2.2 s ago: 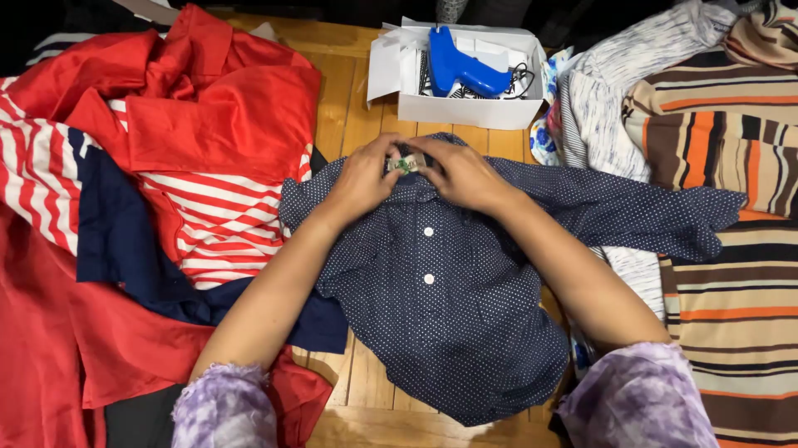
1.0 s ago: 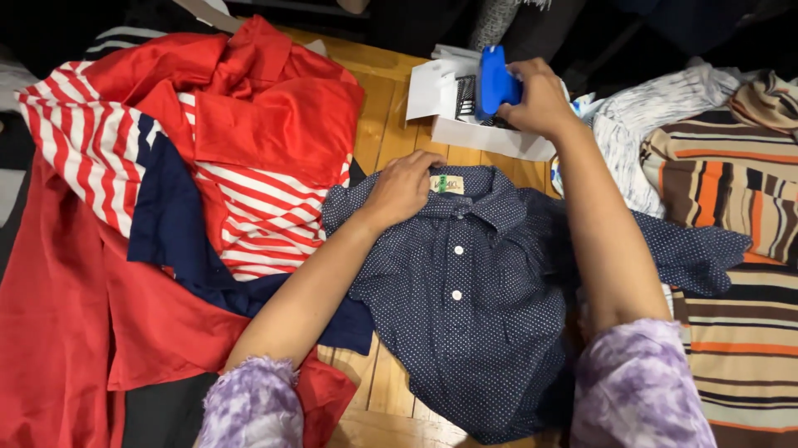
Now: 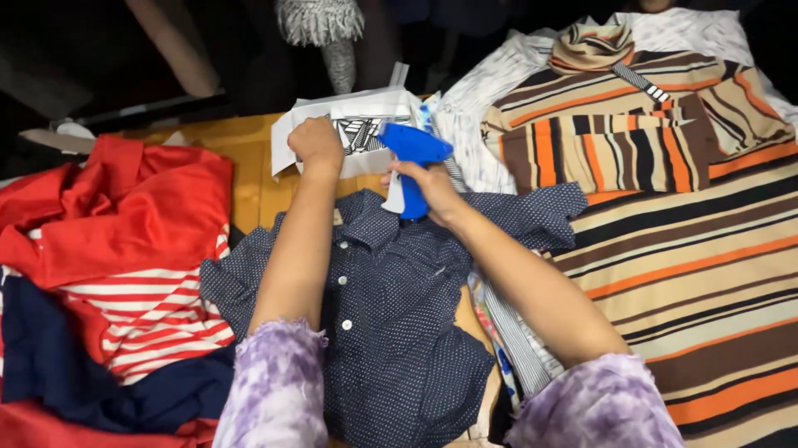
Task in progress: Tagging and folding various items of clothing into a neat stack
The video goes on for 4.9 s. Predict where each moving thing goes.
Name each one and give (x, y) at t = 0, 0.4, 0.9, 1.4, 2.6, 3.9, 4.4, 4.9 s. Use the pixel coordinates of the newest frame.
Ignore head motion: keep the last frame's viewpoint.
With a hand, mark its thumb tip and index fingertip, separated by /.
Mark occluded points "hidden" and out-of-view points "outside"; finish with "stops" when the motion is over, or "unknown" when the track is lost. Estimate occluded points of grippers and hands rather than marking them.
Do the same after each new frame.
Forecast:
navy polka-dot shirt: (380, 311) (380, 311) (380, 311) (380, 311) (380, 311) (387, 325) (377, 324) (374, 326)
blue tagging gun: (410, 159) (404, 158) (388, 181) (343, 230) (365, 226) (379, 221) (365, 218) (367, 219)
black-and-white striped hang tag: hidden hidden (308, 166) (315, 207) (326, 238) (375, 248) (360, 235) (360, 225)
left hand: (320, 131)/(323, 135) (314, 125)/(322, 130) (295, 171)/(291, 162) (308, 212)/(295, 192) (318, 236)/(322, 221) (316, 204)/(326, 207) (324, 205)/(329, 205) (331, 204)/(339, 203)
right hand: (386, 163)/(389, 159) (379, 163)/(381, 160) (360, 182)/(369, 174) (335, 229)/(338, 227) (367, 237)/(366, 223) (362, 222)/(382, 214) (364, 219)/(364, 222) (371, 216)/(366, 230)

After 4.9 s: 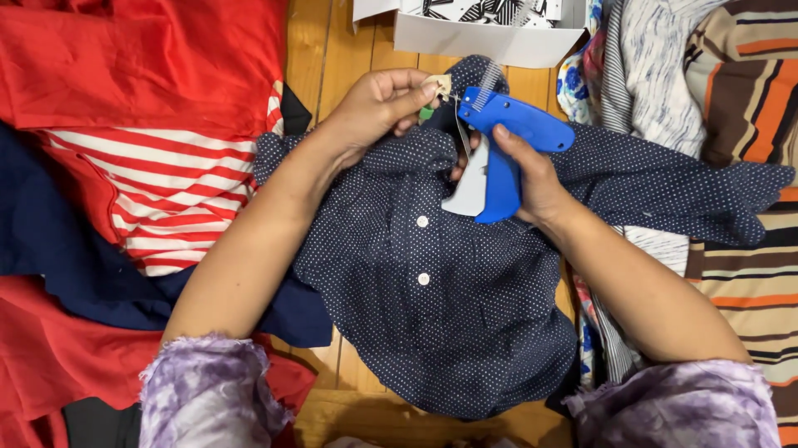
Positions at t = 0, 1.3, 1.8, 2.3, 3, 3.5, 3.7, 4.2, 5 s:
navy polka-dot shirt: (439, 259) (441, 253) (446, 255) (439, 257) (431, 245) (439, 241) (445, 248) stops
blue tagging gun: (505, 141) (517, 139) (515, 140) (548, 131) (546, 110) (581, 105) (549, 82) (463, 44) outside
black-and-white striped hang tag: (463, 134) (458, 139) (455, 148) (437, 111) (453, 116) (490, 107) stops
left hand: (436, 94)/(442, 92) (460, 108)/(460, 86) (451, 102)/(448, 50) (404, 85)/(414, 81) (375, 140)/(352, 120) (317, 95)/(299, 80) (444, 83)/(434, 102) (436, 49)/(432, 47) outside
right hand: (494, 129)/(472, 145) (506, 120)/(474, 156) (498, 117)/(481, 160) (501, 132)/(517, 155) (511, 109)/(514, 114) (551, 122)/(571, 109) (507, 130)/(537, 91) (627, 40)/(644, 3) outside

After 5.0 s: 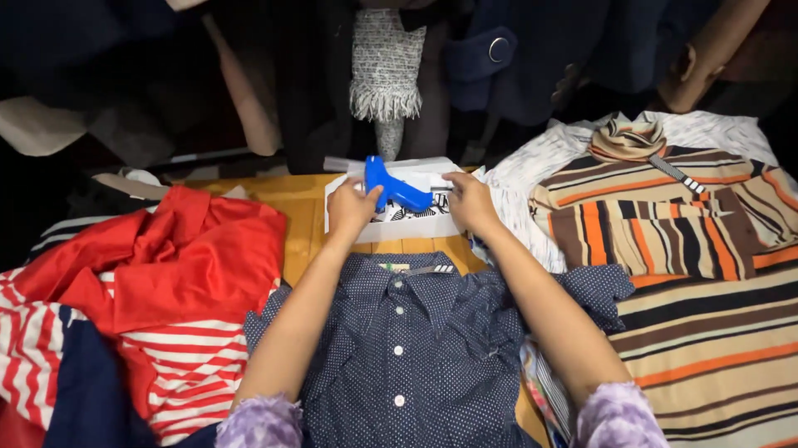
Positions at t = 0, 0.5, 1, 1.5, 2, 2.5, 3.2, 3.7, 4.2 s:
navy polka-dot shirt: (414, 367) (414, 367) (416, 368) (398, 346) (414, 355) (420, 358) (426, 361) (423, 358) (417, 367)
black-and-white striped hang tag: (430, 269) (430, 269) (431, 256) (414, 249) (395, 242) stops
left hand: (382, 188)/(365, 181) (353, 227)/(349, 213) (329, 302)/(318, 287) (281, 257)/(287, 231) (343, 266)/(348, 256) (501, 278)/(500, 263) (548, 292)/(544, 274) (500, 298)/(502, 284) (368, 221)/(370, 216)
right hand: (453, 194)/(443, 178) (436, 222)/(428, 211) (450, 283)/(462, 280) (469, 204)/(471, 197) (545, 244)/(546, 221) (601, 293)/(602, 274) (581, 296)/(577, 289) (539, 337)/(539, 335) (431, 188)/(429, 184)

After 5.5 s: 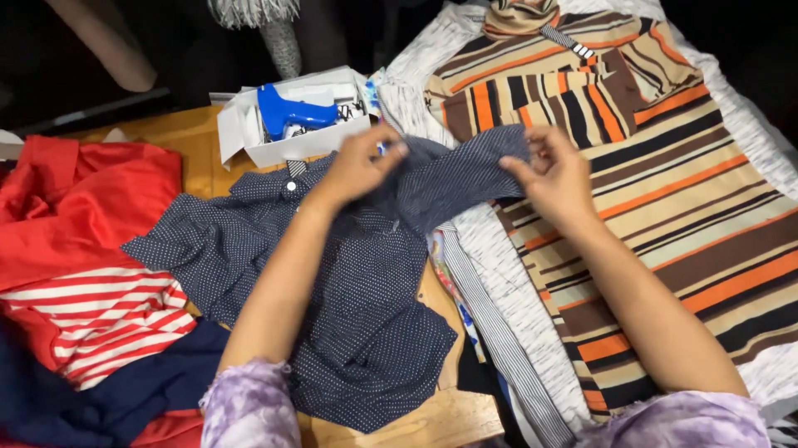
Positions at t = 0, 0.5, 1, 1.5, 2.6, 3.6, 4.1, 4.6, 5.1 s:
navy polka-dot shirt: (349, 268) (388, 239) (373, 250) (351, 273) (353, 273) (346, 277) (346, 272) (320, 266) (326, 261)
left hand: (406, 150)/(402, 145) (454, 104)/(452, 102) (364, 119)/(368, 111) (219, 239)/(211, 218) (241, 209)/(225, 202) (223, 217)/(215, 228) (231, 252)/(237, 251) (167, 238)/(165, 241) (223, 268)/(221, 270)
right hand: (505, 162)/(527, 137) (609, 152)/(584, 142) (534, 128)/(524, 99) (365, 222)/(367, 196) (348, 180)/(366, 157) (392, 203)/(426, 210) (409, 256)/(417, 253) (451, 117)/(452, 124) (392, 225)/(404, 211)

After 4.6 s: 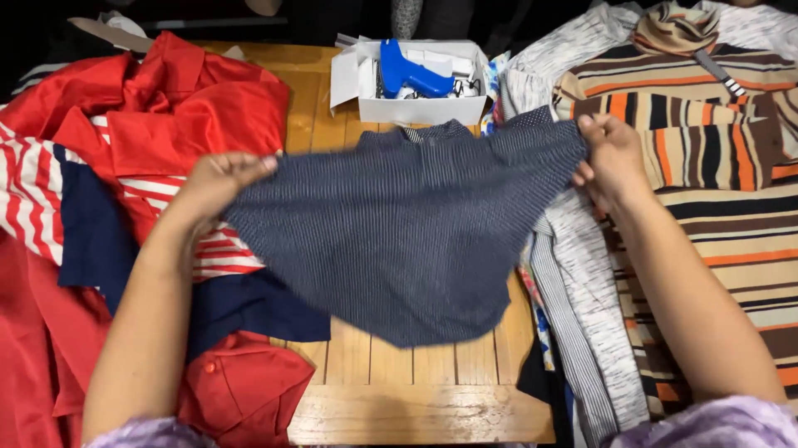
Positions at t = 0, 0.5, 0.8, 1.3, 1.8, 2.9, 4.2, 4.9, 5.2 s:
navy polka-dot shirt: (405, 230) (402, 225) (400, 214) (399, 196) (401, 190) (419, 191) (391, 205) (405, 238) (407, 238)
left hand: (276, 165)/(272, 166) (312, 207)/(306, 208) (263, 142)/(276, 149) (272, 141)/(271, 135) (255, 146)/(267, 156) (240, 169)/(237, 184) (248, 216)/(266, 213) (293, 184)/(289, 178) (310, 200)/(267, 176)
right hand: (585, 117)/(582, 124) (493, 210)/(501, 198) (533, 140)/(527, 148) (535, 135)/(541, 121) (546, 145)/(550, 151) (595, 125)/(592, 121) (524, 259)/(510, 220) (523, 202)/(524, 177) (500, 209)/(537, 185)

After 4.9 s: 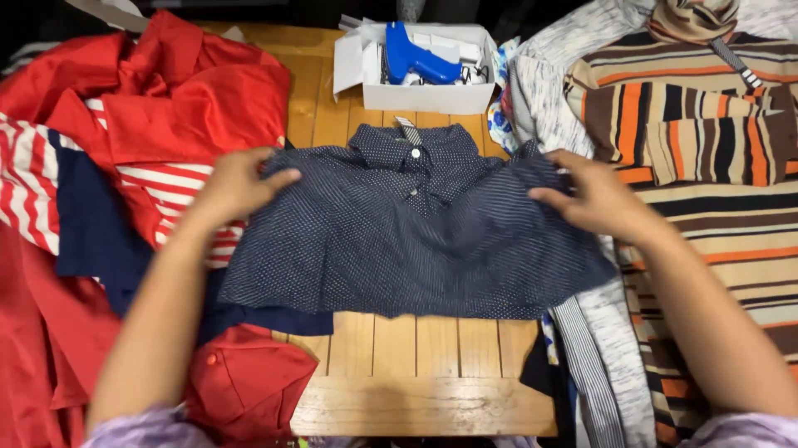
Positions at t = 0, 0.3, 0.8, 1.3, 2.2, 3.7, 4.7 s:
navy polka-dot shirt: (411, 230) (412, 230) (412, 236) (403, 242) (789, 98) (717, 166) (691, 129)
black-and-white striped hang tag: (409, 132) (407, 131) (408, 131) (410, 134) hidden outside (726, 4)
left hand: (298, 173)/(293, 167) (314, 190)/(270, 165) (327, 193)/(295, 184) (335, 188)/(329, 180) (656, 8)/outside (697, 57)/(725, 15) (579, 47)/(584, 34)
right hand: (533, 195)/(534, 170) (508, 202)/(545, 178) (480, 204)/(507, 187) (474, 215)/(477, 200) unknown

